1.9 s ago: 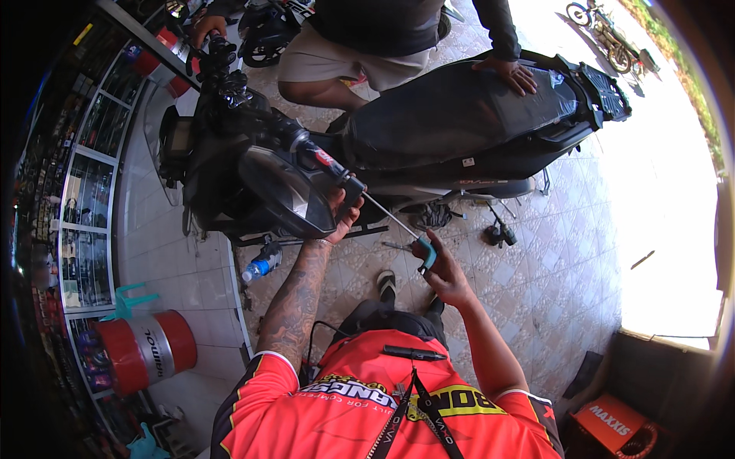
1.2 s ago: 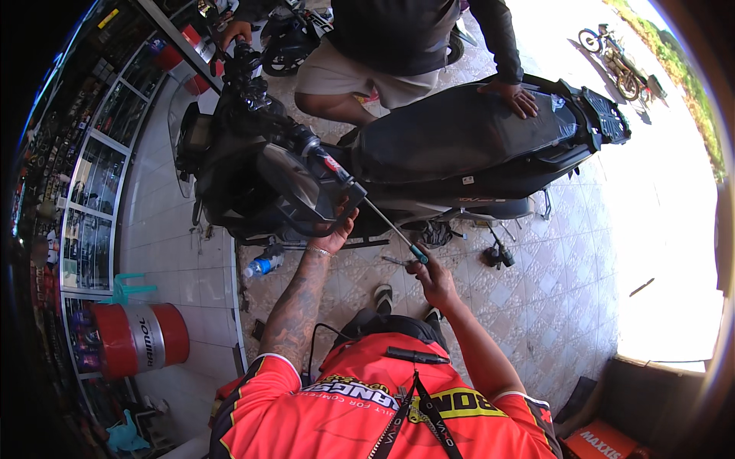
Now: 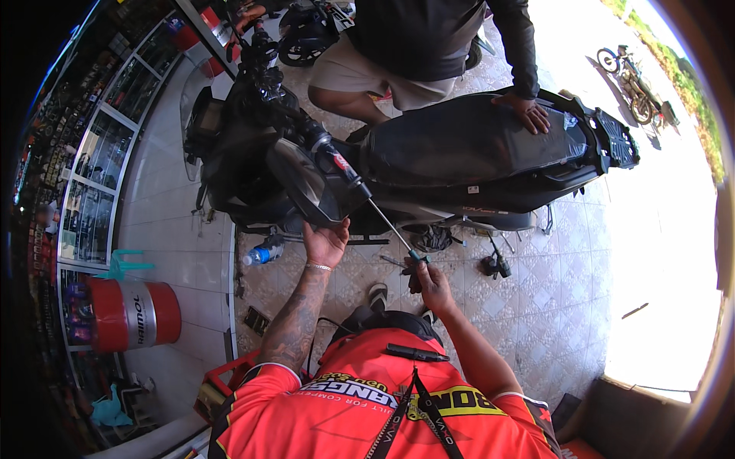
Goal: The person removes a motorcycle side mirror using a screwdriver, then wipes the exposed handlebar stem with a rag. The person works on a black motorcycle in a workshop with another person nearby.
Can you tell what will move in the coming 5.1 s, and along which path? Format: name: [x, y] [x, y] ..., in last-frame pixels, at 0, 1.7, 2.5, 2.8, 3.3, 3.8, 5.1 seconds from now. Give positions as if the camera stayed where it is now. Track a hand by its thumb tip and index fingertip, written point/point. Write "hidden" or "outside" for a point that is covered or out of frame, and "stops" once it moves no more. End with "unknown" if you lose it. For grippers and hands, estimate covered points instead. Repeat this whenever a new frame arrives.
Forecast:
right hand: [414, 267]/[410, 257] [424, 279]/[421, 263] [427, 257]/[412, 258] [429, 268]/[432, 244] [420, 262]/[427, 242] [433, 253]/[420, 248] [434, 252]/[415, 254]

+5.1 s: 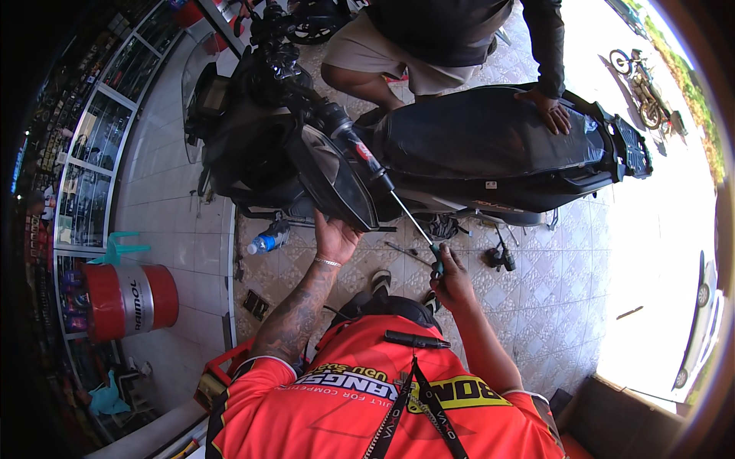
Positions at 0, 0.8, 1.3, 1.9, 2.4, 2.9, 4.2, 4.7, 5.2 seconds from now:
right hand: [452, 249]/[431, 249] [446, 248]/[454, 235] [446, 253]/[436, 249] [454, 241]/[439, 241] [446, 249]/[425, 253] [444, 260]/[425, 255] [443, 261]/[430, 252] [444, 243]/[450, 233] [436, 248]/[447, 241]

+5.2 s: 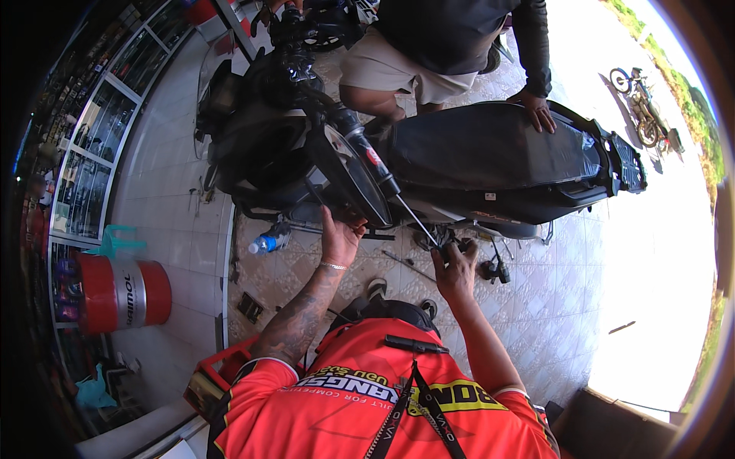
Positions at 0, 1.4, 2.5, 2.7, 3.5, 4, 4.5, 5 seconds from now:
teal T-handle hex key: [426, 232] [415, 222] [403, 237] [403, 234] [440, 207] [440, 204] [437, 215] [440, 203]
left hand: [321, 207]/[351, 204] [337, 201]/[349, 205] [322, 211]/[333, 214] [323, 209]/[336, 214] [338, 209]/[341, 204] stops
right hand: [437, 253]/[448, 247] [419, 243]/[432, 253] [412, 270]/[416, 270] [410, 263]/[418, 266] [427, 214]/[420, 216] [428, 210]/[423, 212] [422, 219]/[420, 215] [427, 206]/[418, 207]

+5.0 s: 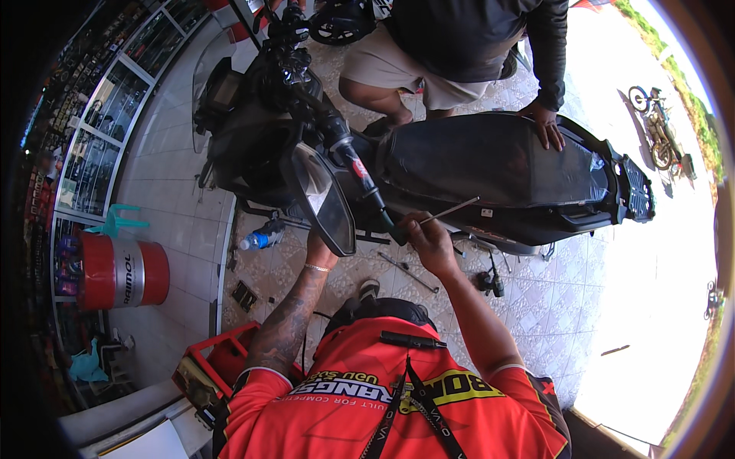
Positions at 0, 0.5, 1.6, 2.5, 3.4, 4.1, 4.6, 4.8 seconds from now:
teal T-handle hex key: [427, 220] [415, 226] [404, 233] hidden [201, 331] [156, 240] [123, 187] [126, 157]
left hand: [325, 217]/[332, 210] [324, 218]/[331, 211] [320, 226]/[331, 213] [324, 238]/[324, 236] [238, 312]/[239, 307] [204, 321]/[206, 320] [162, 249]/[163, 251] [158, 215]/[159, 215]
right hand: [413, 222]/[405, 222] [408, 235]/[422, 220] [415, 237]/[420, 229] [466, 363]/[467, 362] [210, 340]/[205, 332] [152, 250]/[159, 249] [120, 191]/[128, 193] [123, 161]/[131, 164]

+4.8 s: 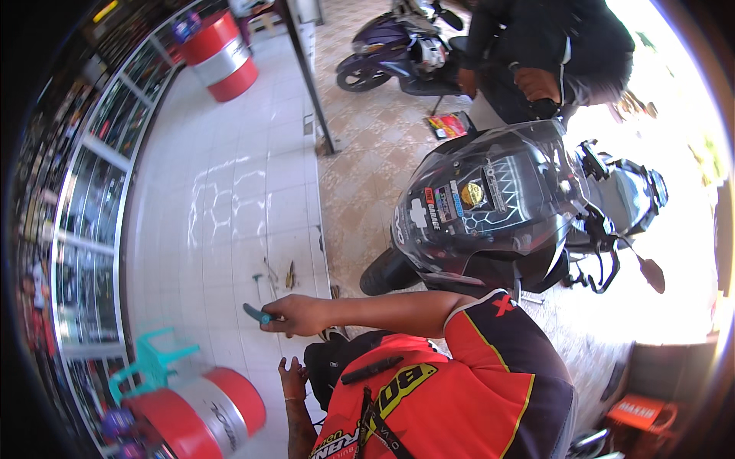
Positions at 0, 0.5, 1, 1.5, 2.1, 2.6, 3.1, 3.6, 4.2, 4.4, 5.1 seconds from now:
teal T-handle hex key: [262, 316] [339, 238] [421, 85] [486, 65] [493, 66] [491, 61] [489, 61] [488, 63] [486, 48] [484, 38] [451, 21]
left hand: [295, 360]/[285, 358] [254, 301]/[252, 298] [249, 231]/[244, 235] [335, 127]/[331, 126] [386, 108]/[385, 105] [399, 98]/[396, 95] [431, 103]/[433, 101] [430, 111]/[435, 113] [431, 108]/[437, 112] [436, 107]/[444, 111] [458, 70]/[469, 70]
right hand: [268, 326]/[280, 324] [336, 214]/[329, 220] [411, 85]/[414, 85] [476, 64]/[482, 64] [484, 62]/[489, 63] [481, 55]/[484, 57] [485, 60]/[471, 59] [484, 58]/[463, 65] [477, 45]/[484, 51] [474, 39]/[483, 40] [452, 33]/[459, 22]

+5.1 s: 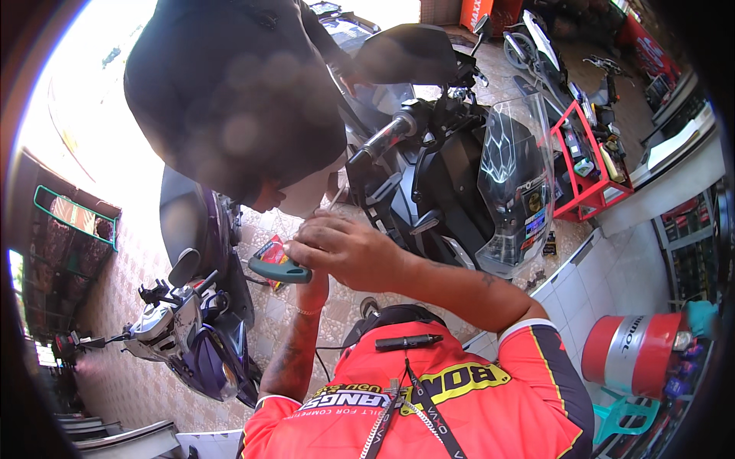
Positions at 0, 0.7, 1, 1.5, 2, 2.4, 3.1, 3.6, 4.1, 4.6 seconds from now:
teal T-handle hex key: [287, 266] [280, 260] [280, 257] [272, 245] [289, 239] [315, 212] [319, 209] stops
left hand: [328, 251]/[318, 233] [342, 189]/[345, 175] [350, 190]/[350, 176] [349, 195]/[350, 174] [339, 212]/[353, 179] [355, 196]/[354, 176] [360, 186]/[350, 172] [356, 181]/[349, 174] [363, 182]/[347, 168] [366, 182]/[350, 169]
right hand: [318, 263]/[294, 250] [310, 257]/[293, 245] [308, 258]/[292, 244] [296, 251]/[279, 235] [272, 271]/[279, 246] [268, 268]/[265, 253] [278, 284]/[263, 261] [276, 257]/[264, 238] [276, 283]/[261, 265] [266, 280]/[270, 245]

